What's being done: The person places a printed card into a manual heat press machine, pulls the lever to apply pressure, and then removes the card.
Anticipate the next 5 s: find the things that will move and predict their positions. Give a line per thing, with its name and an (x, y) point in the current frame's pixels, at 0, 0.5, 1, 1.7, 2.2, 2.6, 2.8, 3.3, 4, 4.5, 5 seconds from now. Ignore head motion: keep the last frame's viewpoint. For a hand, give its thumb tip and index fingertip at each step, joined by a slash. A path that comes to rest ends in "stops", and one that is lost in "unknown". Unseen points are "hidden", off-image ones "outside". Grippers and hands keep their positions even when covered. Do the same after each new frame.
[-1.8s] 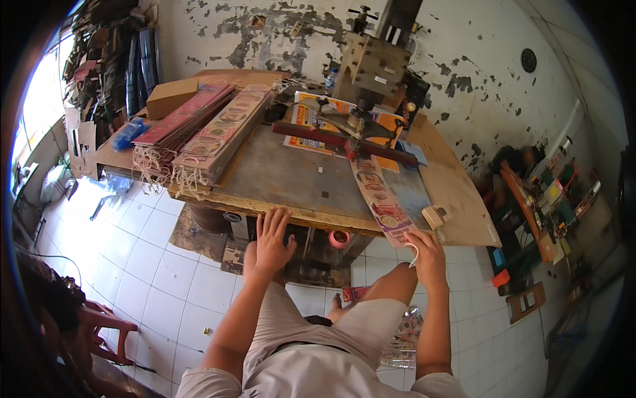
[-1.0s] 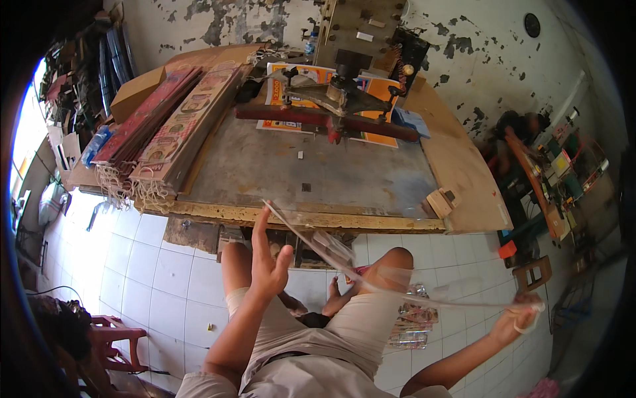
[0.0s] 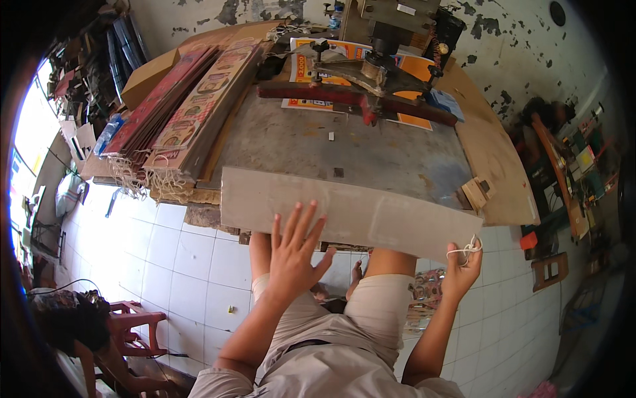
long printed sauce display card: (350, 216) (358, 224) (360, 250) (345, 218) stops
left hand: (326, 252)/(320, 214) (334, 252)/(323, 219) (250, 292)/(178, 244) (229, 222)/(215, 196) (230, 223)/(214, 197) (231, 222)/(213, 196) (230, 221)/(213, 197) (232, 223)/(214, 197) stops
right hand: (450, 246)/(470, 236) (462, 286)/(486, 273) (503, 264)/(504, 271) (460, 252)/(462, 238) (448, 254)/(455, 238) (447, 253)/(455, 239) (447, 252)/(455, 239) (448, 251)/(455, 237) stops

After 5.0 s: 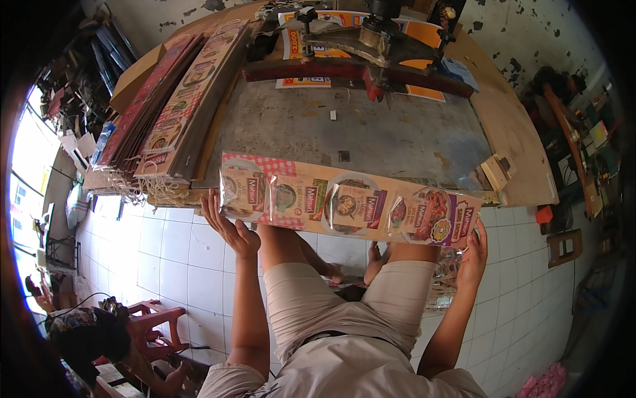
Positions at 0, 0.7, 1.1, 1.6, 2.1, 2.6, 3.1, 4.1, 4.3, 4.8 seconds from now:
long printed sauce display card: (354, 204) (354, 203) (353, 204) (353, 203) (366, 215) (407, 248) (539, 321) (467, 294) stops
right hand: (471, 234)/(476, 217) (472, 235)/(477, 218) (472, 235)/(478, 218) (477, 240)/(483, 221) (498, 268)/(506, 256) (564, 291)/(569, 279) unknown

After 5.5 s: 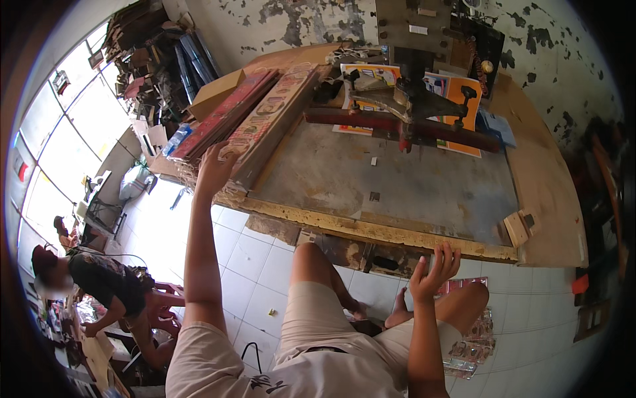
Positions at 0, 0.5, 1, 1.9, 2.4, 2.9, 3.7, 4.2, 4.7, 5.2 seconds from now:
long printed sauce display card: (266, 111) (271, 108) (272, 104) (225, 94) (216, 65) (195, 86) (231, 287) (271, 292) (378, 273) (433, 243)
left hand: (237, 154)/(225, 143) (246, 157)/(233, 146) (239, 151)/(231, 148) (171, 99)/(173, 102) (157, 79)/(156, 77) (98, 165)/(99, 158) (104, 228)/(104, 216) (136, 218)/(140, 213) (226, 243)/(224, 229) (304, 231)/(295, 222)

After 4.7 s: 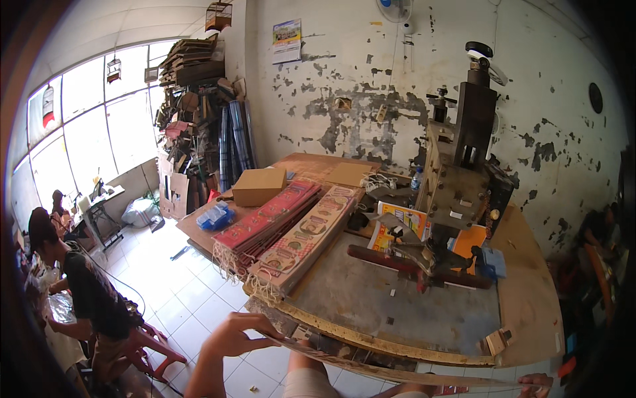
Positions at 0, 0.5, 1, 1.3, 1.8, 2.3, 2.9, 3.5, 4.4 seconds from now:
long printed sauce display card: (393, 374) (429, 356) (454, 379) (475, 369) (422, 350) (410, 352) (397, 350) stops
left hand: (276, 343)/(278, 333) (336, 342)/(331, 335) (358, 349)/(363, 337) (382, 346)/(387, 332) (376, 329)/(377, 316) (378, 333)/(379, 316) (382, 346)/(388, 324) (381, 343)/(388, 321) (382, 337)/(386, 314)

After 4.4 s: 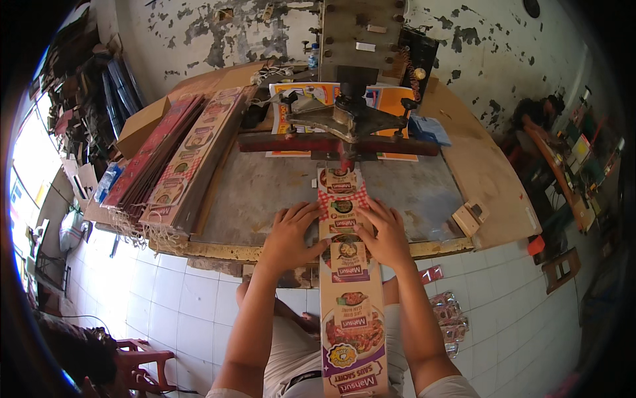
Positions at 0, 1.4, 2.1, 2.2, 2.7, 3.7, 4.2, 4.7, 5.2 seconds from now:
long printed sauce display card: (349, 257) (343, 260) (344, 255) (342, 257) (337, 258) (325, 253) (330, 255) (341, 255) (351, 250)
left hand: (326, 243)/(320, 211) (322, 244)/(319, 211) (321, 246)/(318, 212) (322, 245)/(317, 213) (316, 245)/(314, 213) (309, 241)/(303, 210) (309, 244)/(307, 211) (317, 244)/(312, 211) (328, 239)/(318, 205)
right hand: (356, 228)/(358, 210) (354, 228)/(357, 208) (353, 231)/(358, 209) (353, 231)/(358, 210) (348, 230)/(356, 209) (337, 231)/(346, 212) (341, 233)/(348, 214) (348, 232)/(356, 210) (354, 225)/(359, 206)

